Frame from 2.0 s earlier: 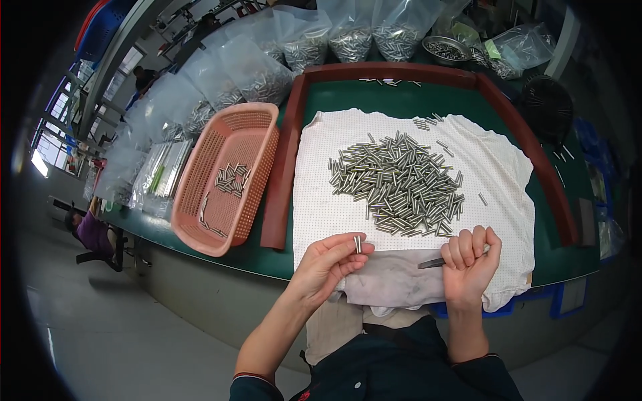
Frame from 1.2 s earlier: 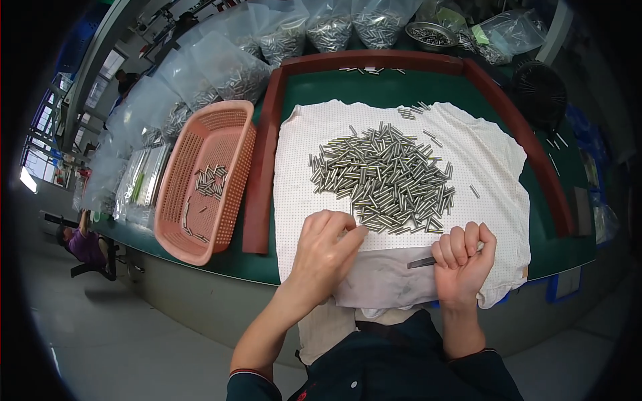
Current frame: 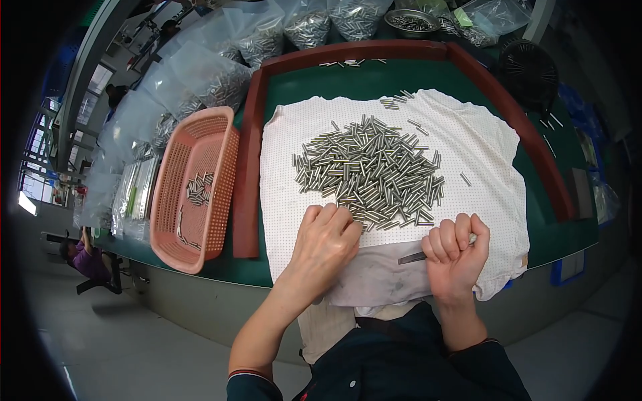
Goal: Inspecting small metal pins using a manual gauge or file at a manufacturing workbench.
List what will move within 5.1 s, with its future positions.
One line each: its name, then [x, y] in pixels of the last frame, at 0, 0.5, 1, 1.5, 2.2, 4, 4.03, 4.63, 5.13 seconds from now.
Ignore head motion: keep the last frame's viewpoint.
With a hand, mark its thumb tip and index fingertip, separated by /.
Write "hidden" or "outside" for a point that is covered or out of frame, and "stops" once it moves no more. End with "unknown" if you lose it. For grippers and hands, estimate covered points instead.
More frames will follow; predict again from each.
flat metal file: hidden hidden [398, 268] [393, 269] [420, 251] [427, 258] [427, 259] [390, 260] [380, 265]
small steel pins: hidden [360, 259] [365, 269] [364, 271] [364, 267] [357, 280] [358, 281] [362, 269] [363, 269]
left hand: [350, 237]/[352, 232] [345, 263]/[347, 258] [354, 277]/[355, 272] [355, 277]/[356, 270] [351, 278]/[353, 271] [347, 287]/[351, 277] [348, 287]/[353, 277] [349, 280]/[356, 269] [346, 283]/[357, 269]

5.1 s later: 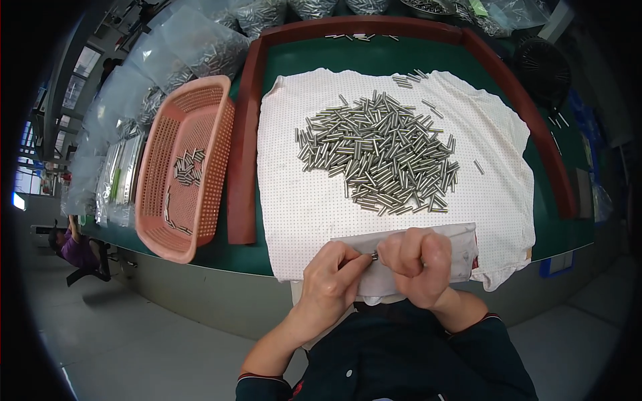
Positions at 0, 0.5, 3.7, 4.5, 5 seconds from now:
flat metal file: [399, 256] [445, 246] [444, 243] [444, 243] [434, 249]
small steel pins: hidden hidden [364, 214] [366, 230] [372, 262]
left hand: [353, 271]/[366, 257] [356, 266]/[362, 256] [355, 221]/[358, 215] [354, 239]/[369, 223] [352, 273]/[364, 262]
right hand: [426, 231]/[416, 268] [486, 207]/[473, 246] [483, 204]/[475, 237] [482, 205]/[474, 236] unknown

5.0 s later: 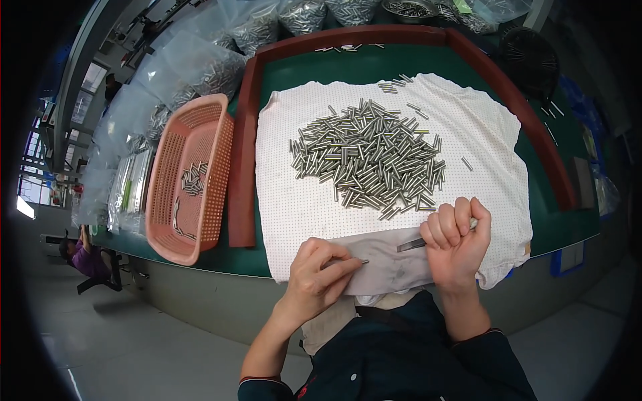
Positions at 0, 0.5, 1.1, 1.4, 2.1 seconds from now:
flat metal file: [421, 246] [407, 253] [394, 253] [393, 251] [377, 256]

